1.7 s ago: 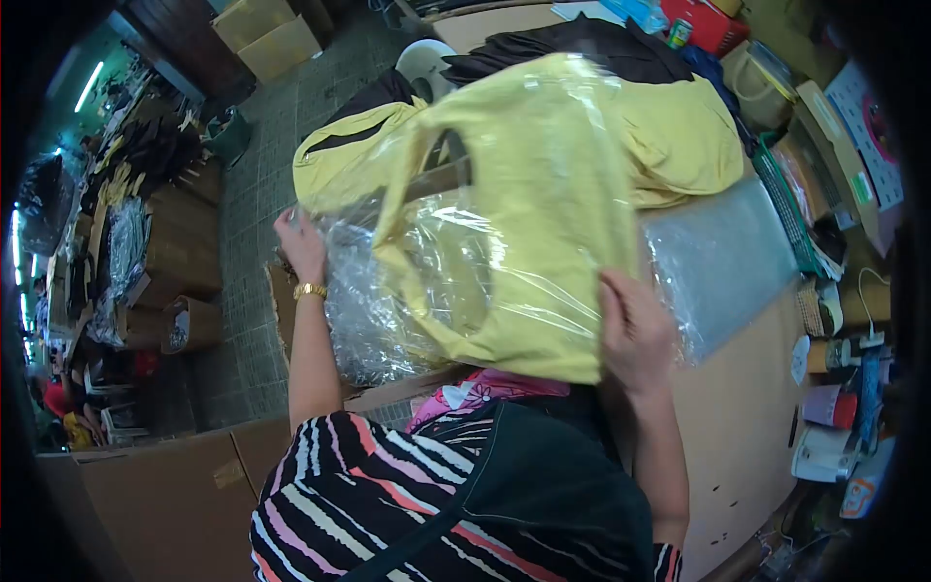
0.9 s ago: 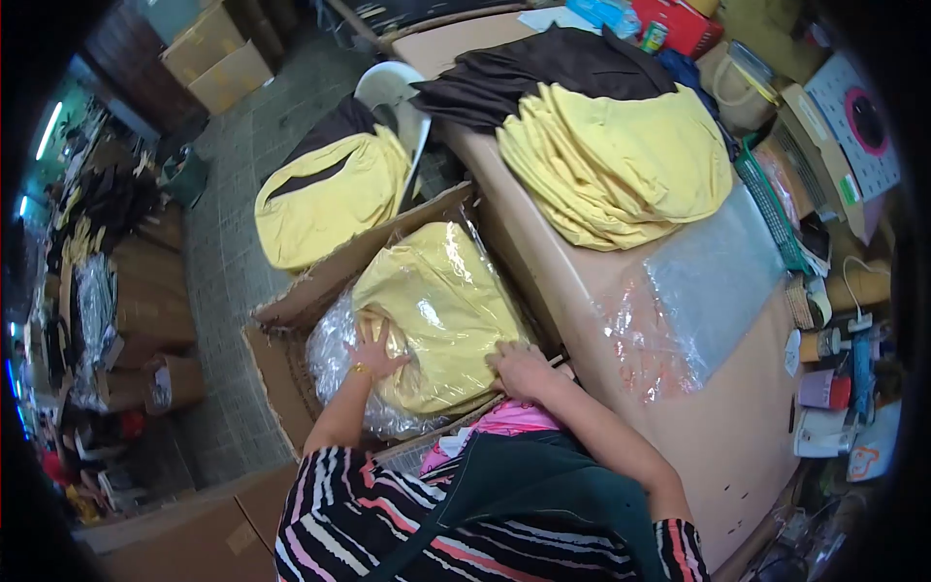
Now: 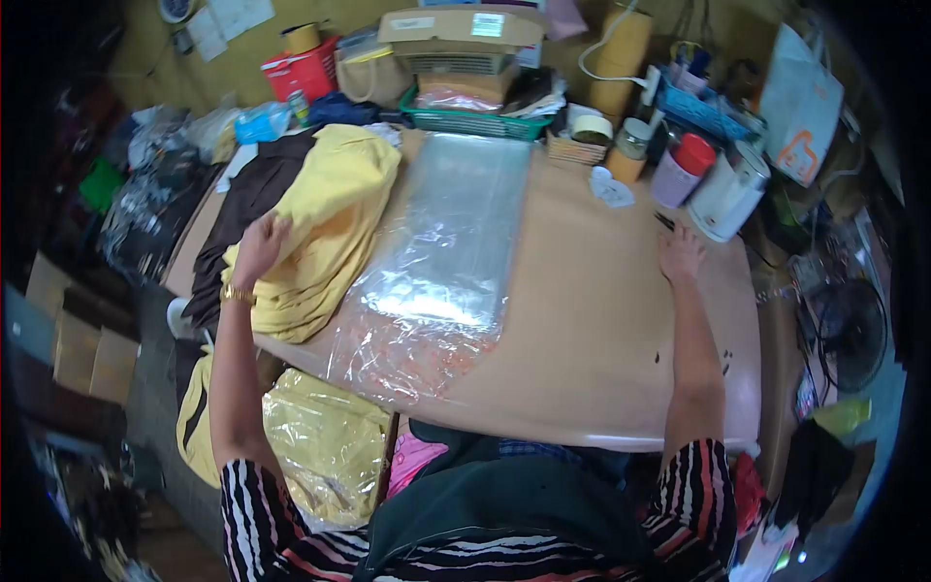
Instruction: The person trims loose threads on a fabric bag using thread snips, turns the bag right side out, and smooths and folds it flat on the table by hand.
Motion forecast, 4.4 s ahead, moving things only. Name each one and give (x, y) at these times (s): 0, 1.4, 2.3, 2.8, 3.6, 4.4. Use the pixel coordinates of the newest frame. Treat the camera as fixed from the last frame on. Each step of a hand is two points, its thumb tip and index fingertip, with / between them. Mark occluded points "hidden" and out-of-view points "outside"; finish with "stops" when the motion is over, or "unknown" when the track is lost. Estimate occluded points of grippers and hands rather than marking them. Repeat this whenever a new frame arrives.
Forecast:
yellow fabric bag with brown lining: (298, 189) (563, 378) (561, 374) (564, 377) (576, 373) (581, 372)
black thread snips: (666, 223) (592, 302) (614, 309) (585, 327) (611, 338) (600, 339)
left hand: (287, 221)/(280, 225) (533, 335)/(522, 315) (565, 319)/(557, 320) (562, 326)/(562, 327) (589, 343)/(570, 320) (587, 340)/(593, 325)
right hand: (663, 241)/(680, 224) (582, 306)/(586, 302) (594, 305)/(594, 309) (575, 334)/(588, 327) (602, 339)/(600, 329) (598, 335)/(605, 328)

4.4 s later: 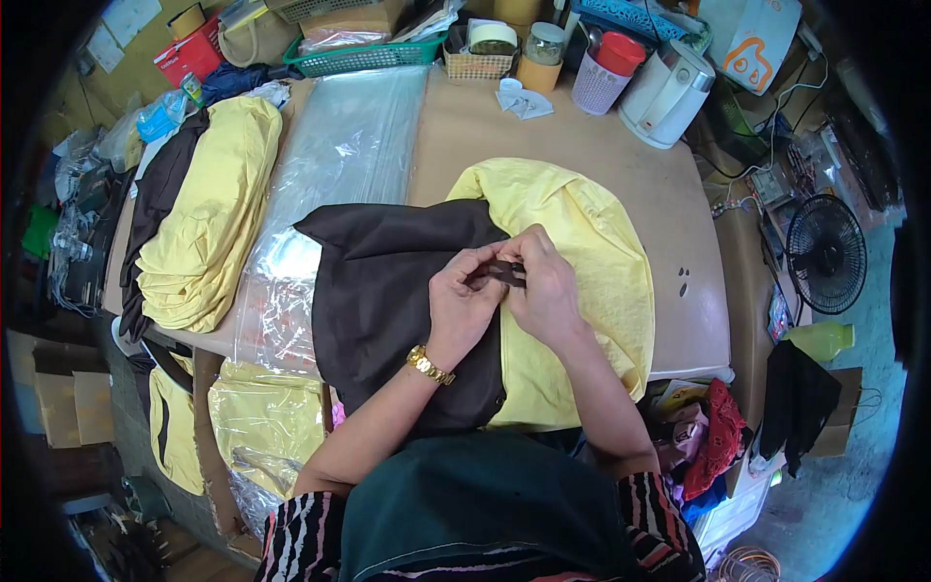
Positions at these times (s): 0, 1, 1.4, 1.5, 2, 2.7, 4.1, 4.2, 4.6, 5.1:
yellow fabric bag with brown lining: (502, 308) (502, 306) (506, 304) (506, 304) (506, 304) (506, 316) (519, 319) (516, 319) (525, 317) (520, 336)
black thread snips: (505, 271) (523, 262) (554, 238) (551, 238) (545, 236) (487, 258) (531, 250) (522, 236) (497, 195) (478, 201)
left hand: (498, 272)/(503, 253) (493, 261)/(494, 269) (421, 237)/(415, 227) (404, 233)/(393, 222) (392, 253)/(389, 243) (430, 248)/(428, 257) (337, 253)/(300, 186) (348, 229)/(334, 184) (347, 229)/(337, 219) (341, 190)/(339, 209)
right hand: (508, 264)/(514, 255) (528, 274)/(542, 280) (542, 245)/(565, 226) (543, 241)/(560, 228) (541, 242)/(550, 232) (480, 265)/(489, 242) (527, 246)/(538, 233) (505, 243)/(516, 226) (483, 197)/(493, 184) (429, 216)/(437, 219)

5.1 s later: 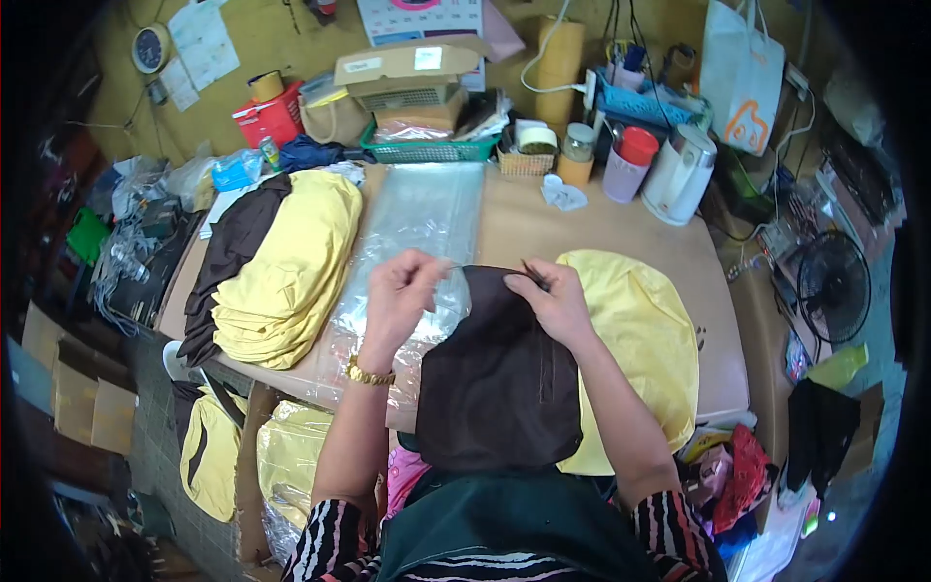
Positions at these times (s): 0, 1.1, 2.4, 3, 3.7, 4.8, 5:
yellow fabric bag with brown lining: (567, 371) (568, 387) (574, 408) (572, 391) (574, 401) (574, 407) (574, 410)
black thread snips: (537, 275) (556, 288) (530, 291) (564, 289) (541, 295) (532, 295) (527, 297)
left hand: (443, 261)/(438, 275) (391, 270)/(402, 265) (503, 290)/(505, 304) (520, 299)/(507, 271) (488, 268)/(498, 291) stops
right hand: (503, 285)/(507, 288) (520, 285)/(533, 294) (537, 306)/(553, 310) (526, 290)/(543, 299) (545, 307)/(556, 281) (541, 304)/(545, 290) (540, 308)/(546, 290)

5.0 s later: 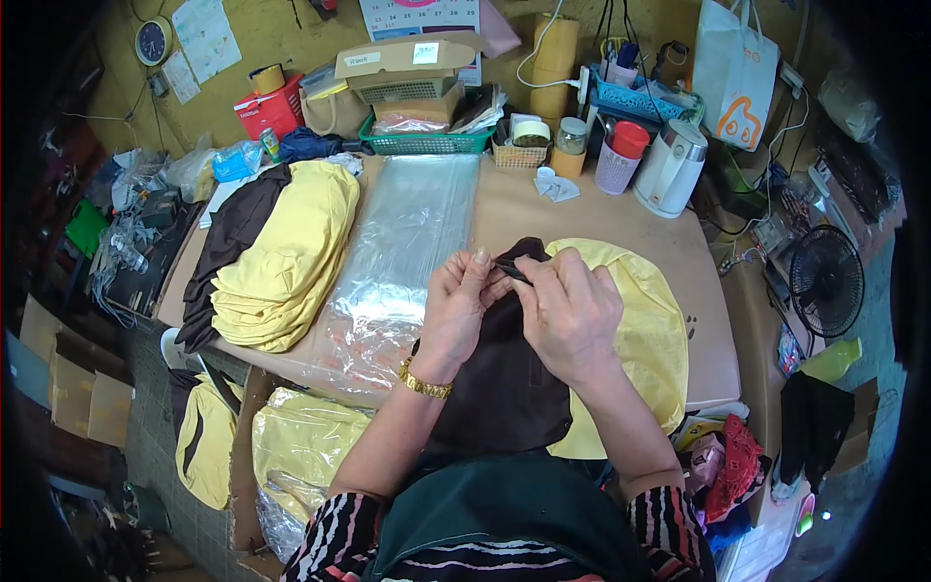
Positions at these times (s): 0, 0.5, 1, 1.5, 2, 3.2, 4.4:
yellow fabric bag with brown lining: (560, 381) (562, 373) (561, 382) (563, 361) (560, 355) (606, 321) (613, 325)
black thread snips: (514, 271) (527, 261) (511, 269) (551, 255) (571, 239) (550, 252) (568, 269)
left hand: (478, 248)/(490, 268) (482, 250)/(491, 271) (480, 250)/(491, 269) (485, 257)/(499, 271) (505, 275)/(467, 225) (517, 255)/(482, 233) (425, 264)/(427, 277)
right hand: (526, 282)/(531, 264) (532, 269)/(541, 249) (530, 285)/(529, 262) (531, 252)/(545, 247) (528, 238)/(541, 251) (540, 257)/(540, 244) (560, 264)/(556, 264)

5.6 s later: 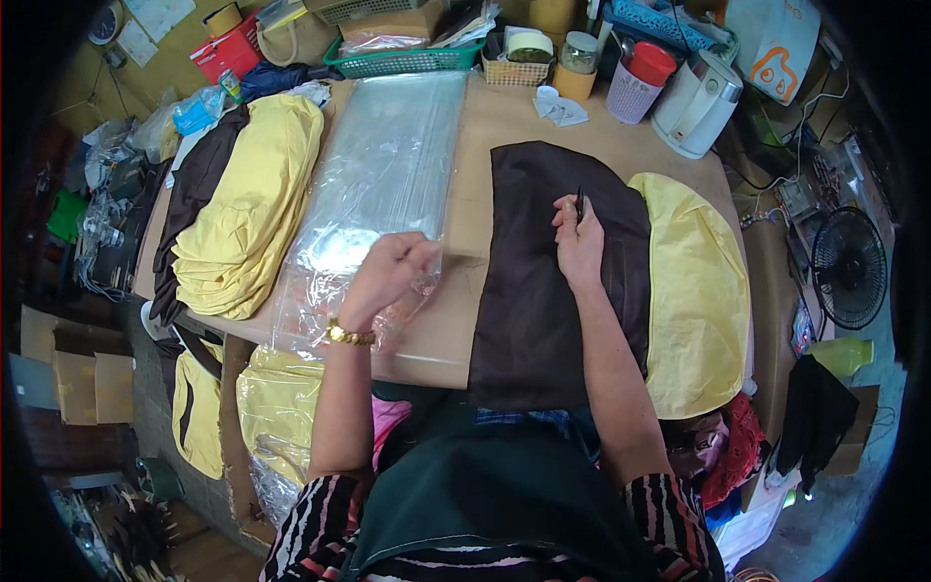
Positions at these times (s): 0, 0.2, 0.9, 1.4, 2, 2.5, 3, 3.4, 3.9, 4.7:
yellow fabric bag with brown lining: (626, 288) (626, 288) (614, 278) (606, 272) (607, 271) (627, 280) (630, 273) (638, 282) (637, 285) (625, 281)
black thread snips: (579, 207) (568, 209) (508, 246) (495, 261) (499, 252) (545, 184) (566, 177) (580, 164) (575, 182) (555, 234)
left hand: (439, 248)/(422, 271) (417, 224)/(414, 248) (462, 248)/(463, 256) (455, 255)/(456, 263) (439, 256)/(446, 271) (494, 201)/(485, 201) (496, 172)/(464, 152) (449, 309)/(438, 320) (511, 238)/(456, 197) (473, 271)/(472, 283)
right hand: (569, 200)/(559, 206) (560, 200)/(553, 208) (503, 251)/(503, 231) (490, 268)/(493, 247) (497, 262)/(506, 240) (536, 185)/(549, 173) (550, 173)/(564, 169) (570, 161)/(581, 164) (559, 180)/(568, 184) (539, 232)/(554, 219)

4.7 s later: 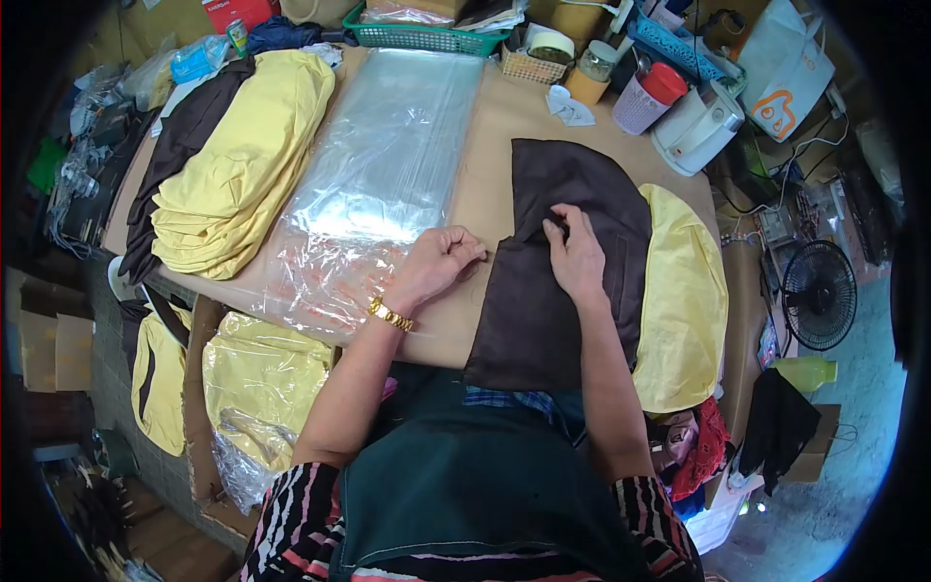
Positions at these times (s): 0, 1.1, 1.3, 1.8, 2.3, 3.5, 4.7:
black thread snips: (561, 224) (547, 214) (548, 214) (564, 214) (578, 212) (576, 210) (586, 187)
left hand: (481, 249)/(477, 261) (482, 227)/(477, 228) (508, 240)/(484, 222) (493, 215)/(457, 172) (482, 271)/(471, 282) (505, 270)/(493, 275) (418, 393)/(392, 395)
right hand: (548, 220)/(562, 210) (525, 233)/(550, 202) (535, 213)/(558, 201) (553, 210)/(564, 208) (567, 199)/(574, 206) (567, 197)/(573, 205) (576, 178)/(584, 183)

